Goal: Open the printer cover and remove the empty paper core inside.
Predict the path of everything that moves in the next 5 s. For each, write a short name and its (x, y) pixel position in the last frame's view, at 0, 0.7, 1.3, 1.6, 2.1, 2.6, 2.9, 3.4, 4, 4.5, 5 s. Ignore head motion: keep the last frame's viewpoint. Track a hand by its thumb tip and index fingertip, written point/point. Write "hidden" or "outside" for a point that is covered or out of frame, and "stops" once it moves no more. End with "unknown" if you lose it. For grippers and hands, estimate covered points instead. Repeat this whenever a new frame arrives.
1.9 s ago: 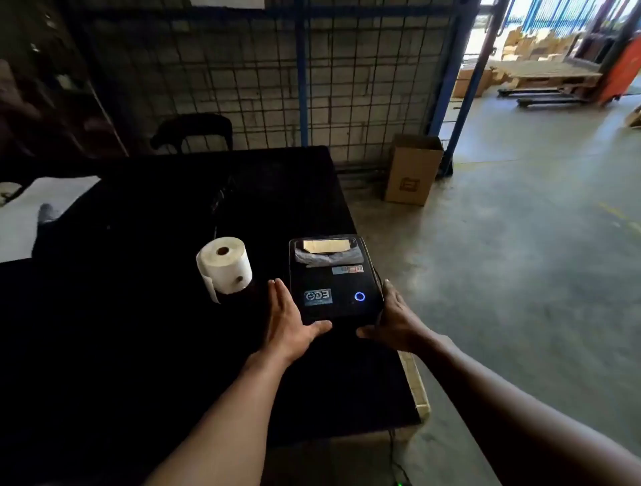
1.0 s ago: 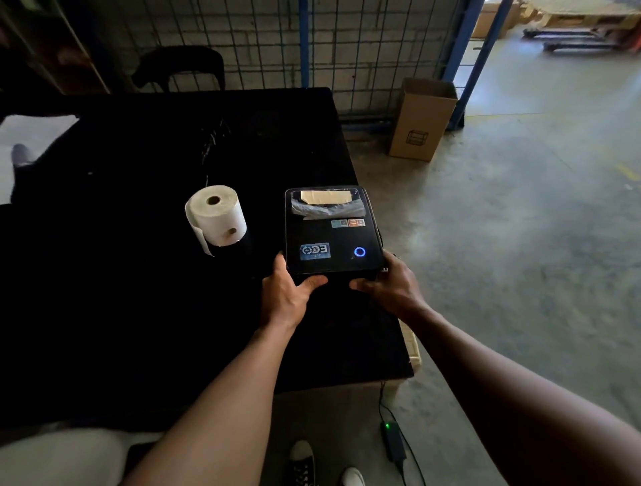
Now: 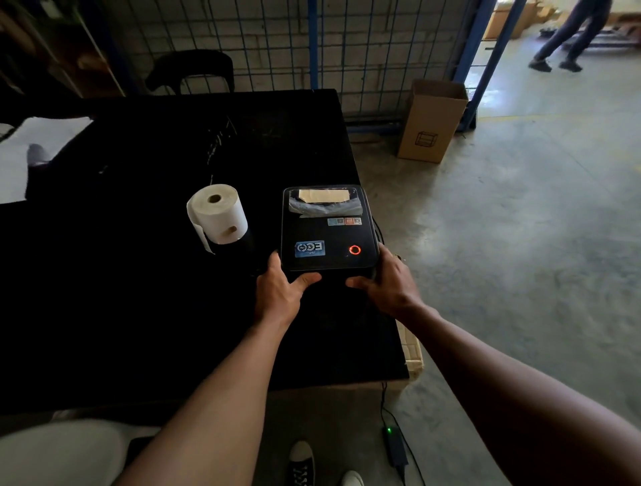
black printer cover: (329, 229) (327, 164) (323, 145) (324, 146) (324, 151) stops
brown cardboard core: hidden (325, 223) (325, 223) (325, 223) (325, 223) (325, 224) (326, 224) (325, 178) (232, 250) (159, 307) (161, 307)
black plastic roll guide: hidden hidden hidden hidden hidden (354, 217) (355, 218) (355, 179) (260, 246) (226, 308) (236, 303)
black plastic roll guide: hidden hidden hidden hidden hidden (294, 221) (296, 222) (293, 182) (188, 248) (119, 308) (127, 310)
left hand: (321, 272)/(282, 253) (297, 160)/(281, 163) (293, 118)/(282, 133) (293, 117)/(283, 142) (276, 188)/(276, 181) (304, 232)/(296, 210) (306, 228)/(299, 214) (298, 175)/(305, 183) (227, 243)/(224, 249) (153, 299)/(154, 304) (160, 300)/(158, 302)
right hand: (348, 281)/(364, 247) (344, 149)/(358, 177) (343, 106)/(355, 136) (346, 108)/(354, 139) (372, 195)/(370, 196) (348, 228)/(346, 209) (349, 225)/(345, 214) (350, 170)/(347, 174) (255, 236)/(253, 248) (216, 319)/(243, 314) (223, 313)/(245, 304)

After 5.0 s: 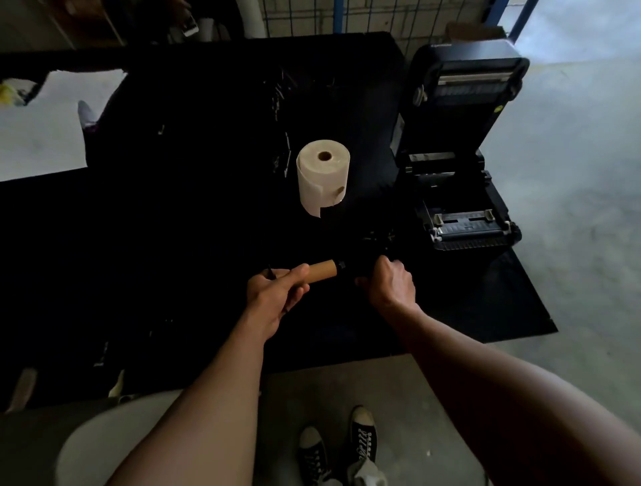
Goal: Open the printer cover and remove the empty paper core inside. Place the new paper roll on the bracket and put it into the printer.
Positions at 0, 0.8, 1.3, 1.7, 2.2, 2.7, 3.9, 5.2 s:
brown cardboard core: (309, 275) (306, 231) (270, 232) (291, 251) (293, 257) (304, 256) (303, 291) (303, 291)
black spindle rod: (316, 273) (316, 229) (354, 219) hidden hidden hidden hidden hidden
black plastic roll guide: (272, 280) (262, 245) (231, 247) (255, 257) (259, 260) (253, 278) hidden hidden
left hand: (306, 267)/(301, 270) (300, 218)/(296, 225) (266, 223)/(259, 229) (288, 241)/(279, 247) (292, 247)/(285, 256) (244, 259)/(257, 265) (244, 274)/(249, 278) (326, 186)/(324, 159)
right hand: (360, 278)/(376, 268) (335, 218)/(334, 226) (380, 191)/(375, 192) (327, 253)/(333, 252) (321, 249)/(313, 232) (300, 256)/(315, 264) (297, 274)/(316, 273) (337, 196)/(337, 206)

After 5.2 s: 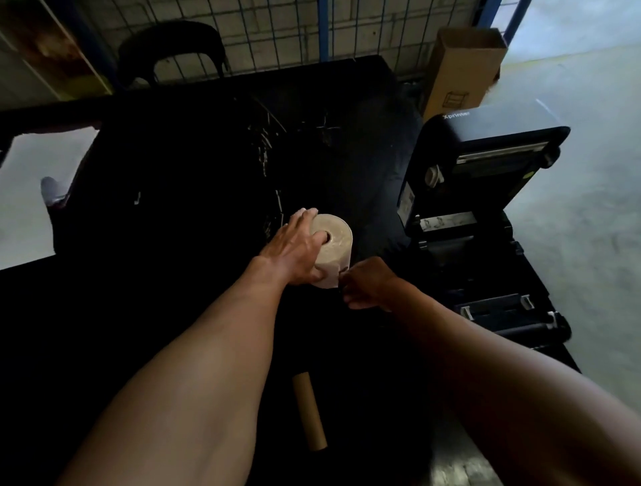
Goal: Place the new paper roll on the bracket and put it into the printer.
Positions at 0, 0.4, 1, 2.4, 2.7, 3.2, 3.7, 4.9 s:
white paper roll: (325, 250) (320, 248) (307, 286) (284, 272) (290, 307) (280, 389) (247, 379) (255, 359)
small beige tape strip: hidden hidden (310, 258) (334, 288) stops
left hand: (327, 271)/(322, 236) (338, 257)/(313, 240) (296, 263)/(294, 272) (264, 250)/(270, 261) (265, 281)/(277, 287) (252, 359)/(260, 373) (212, 358)/(226, 355) (214, 338)/(239, 339)
right hand: (340, 277)/(341, 284) (352, 268)/(343, 257) (313, 257)/(309, 255) (320, 245)/(318, 249) (301, 290)/(314, 266) (306, 369)/(309, 349) (347, 405)/(353, 374) (314, 339)/(293, 326)

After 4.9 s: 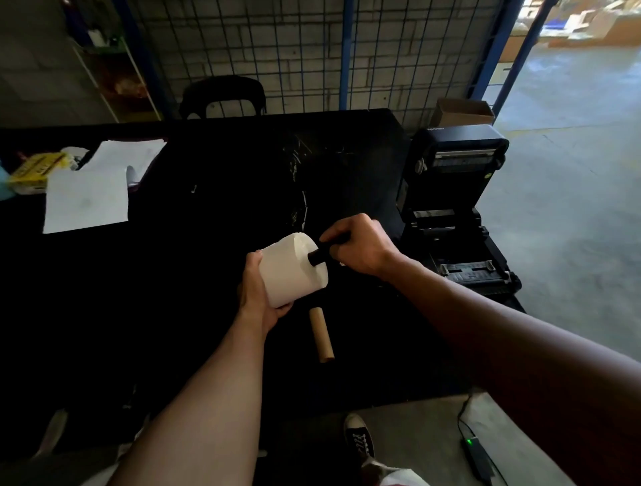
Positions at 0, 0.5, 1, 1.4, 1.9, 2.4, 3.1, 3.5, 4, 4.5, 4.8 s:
white paper roll: (291, 270) (295, 267) (292, 269) (298, 265) (309, 257) (305, 263) (305, 267) (319, 262) (326, 261) (339, 259) (351, 259)
black plastic roll guide: hidden hidden hidden hidden (348, 240) (331, 243) (330, 256) (350, 259) (356, 258) hidden hidden
left hand: (265, 251)/(280, 258) (269, 250)/(286, 256) (264, 250)/(279, 258) (271, 249)/(286, 256) (285, 239)/(299, 247) (280, 243)/(294, 252) (284, 244)/(291, 257) (300, 238)/(302, 257) (305, 237)/(306, 256) (324, 233)/(325, 251) (291, 251)/(305, 261)
right hand: (336, 247)/(322, 240) (325, 258)/(316, 244) (330, 239)/(328, 244) (374, 322)/(379, 316) (342, 248)/(346, 230) (329, 262)/(332, 241) (323, 251)/(330, 258) (351, 246)/(348, 252) (350, 237)/(348, 257) (348, 229)/(364, 248) (362, 231)/(373, 249)

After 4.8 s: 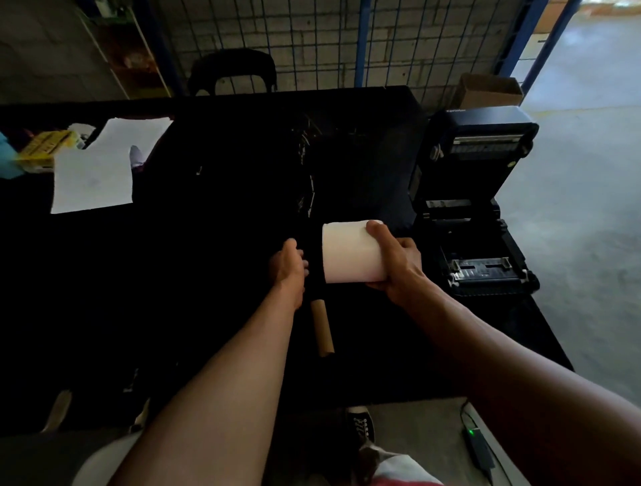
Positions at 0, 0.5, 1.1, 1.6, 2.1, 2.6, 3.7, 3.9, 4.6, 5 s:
white paper roll: (356, 252) (360, 265) (354, 293) (352, 277) (355, 254) (362, 260) (502, 198) (498, 195) (478, 217) (479, 219)
black plastic roll guide: hidden hidden (285, 324) (296, 269) (311, 258) (320, 263) hidden hidden hidden hidden
left hand: (293, 242)/(308, 253) (278, 302)/(279, 293) (288, 331)/(273, 322) (298, 271)/(300, 278) (305, 258)/(308, 247) (339, 239)/(337, 255) (492, 176)/(475, 191) (487, 175)/(470, 189) (467, 199)/(460, 209) (463, 202)/(463, 215)
right hand: (368, 224)/(380, 241) (370, 237)/(383, 254) (364, 267)/(380, 280) (362, 251)/(377, 264) (368, 225)/(383, 243) (381, 229)/(398, 248) (535, 172)/(526, 186) (525, 173)/(517, 191) (495, 201)/(491, 217) (498, 197)/(490, 218)

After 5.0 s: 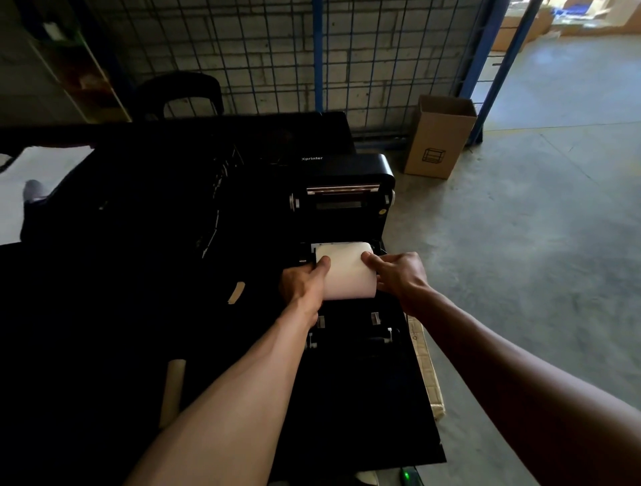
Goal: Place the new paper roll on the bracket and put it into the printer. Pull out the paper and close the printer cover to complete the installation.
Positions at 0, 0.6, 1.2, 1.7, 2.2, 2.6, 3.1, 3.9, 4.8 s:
left hand: (328, 254)/(328, 266) (331, 256)/(325, 269) (331, 265)/(316, 244) (334, 271)/(339, 266) (342, 326)/(333, 325) (336, 327)/(331, 310) (336, 332)/(325, 331) (315, 352)/(320, 333) (341, 353)/(335, 321)
right hand: (357, 250)/(368, 266) (363, 254)/(372, 264) (360, 265)/(369, 235) (367, 278)/(362, 272) (362, 326)/(358, 323) (358, 327)/(358, 312) (361, 342)/(358, 323) (352, 344)/(340, 307) (360, 352)/(357, 321)

